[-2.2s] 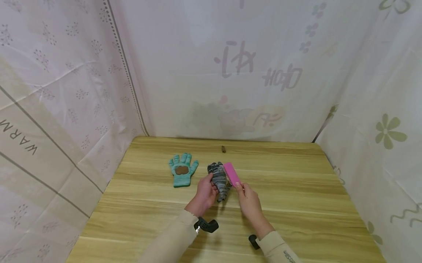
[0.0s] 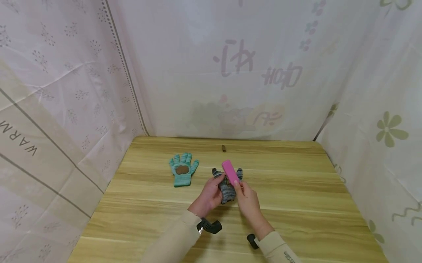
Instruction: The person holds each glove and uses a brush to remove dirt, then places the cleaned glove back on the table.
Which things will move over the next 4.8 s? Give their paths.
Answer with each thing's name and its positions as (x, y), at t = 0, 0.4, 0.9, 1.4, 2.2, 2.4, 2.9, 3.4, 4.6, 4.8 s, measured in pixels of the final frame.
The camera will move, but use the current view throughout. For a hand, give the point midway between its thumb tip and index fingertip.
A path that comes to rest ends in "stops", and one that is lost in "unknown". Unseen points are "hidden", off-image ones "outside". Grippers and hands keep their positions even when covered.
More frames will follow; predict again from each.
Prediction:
gray striped knit glove: (227, 186) (226, 186) (225, 186) (225, 186) (223, 187) (222, 187) (220, 186) (222, 185) (218, 183) (218, 183)
left hand: (233, 173) (234, 172) (234, 173) (233, 174) (226, 174) (226, 174) (222, 174) (225, 171) (219, 171) (220, 170)

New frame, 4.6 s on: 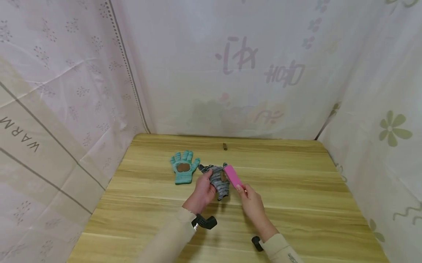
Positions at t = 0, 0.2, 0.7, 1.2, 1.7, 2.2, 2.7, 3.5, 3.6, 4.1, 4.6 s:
left hand: (220, 169) (221, 168) (228, 172) (226, 172) (224, 171) (224, 170) (226, 171) (226, 171) (226, 171) (224, 171) (222, 171)

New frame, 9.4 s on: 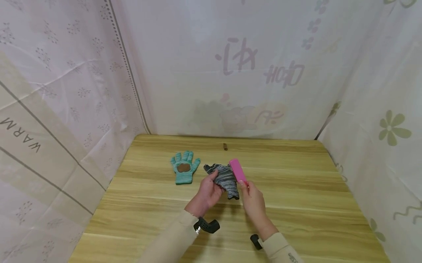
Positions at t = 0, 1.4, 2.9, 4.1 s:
pink brush: (238, 172) (249, 173) (250, 174) (249, 178)
gray striped knit glove: (226, 180) (228, 181) (238, 191) (241, 190)
small oblong brown dirt piece: hidden (242, 178) (213, 189) (213, 189)
left hand: (227, 170) (230, 171) (244, 185) (246, 181)
right hand: (248, 183) (257, 183) (258, 185) (258, 189)

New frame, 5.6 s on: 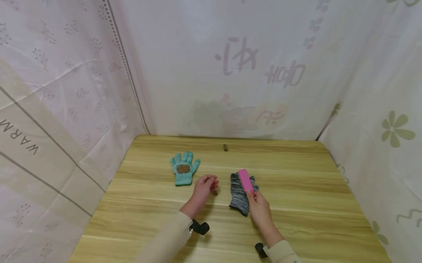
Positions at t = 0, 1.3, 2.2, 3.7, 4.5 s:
pink brush: (246, 182) (242, 177) (233, 175) (225, 176) (218, 175)
teal knit glove: (184, 169) (185, 170) (186, 170) (202, 181) (206, 182)
wide brown dirt patch: (183, 169) (184, 169) (184, 170) (201, 176) (206, 177)
left hand: (222, 177) (185, 169) (184, 169) (205, 172) (210, 172)
right hand: (256, 194) (252, 187) (243, 186) (236, 187) (229, 185)

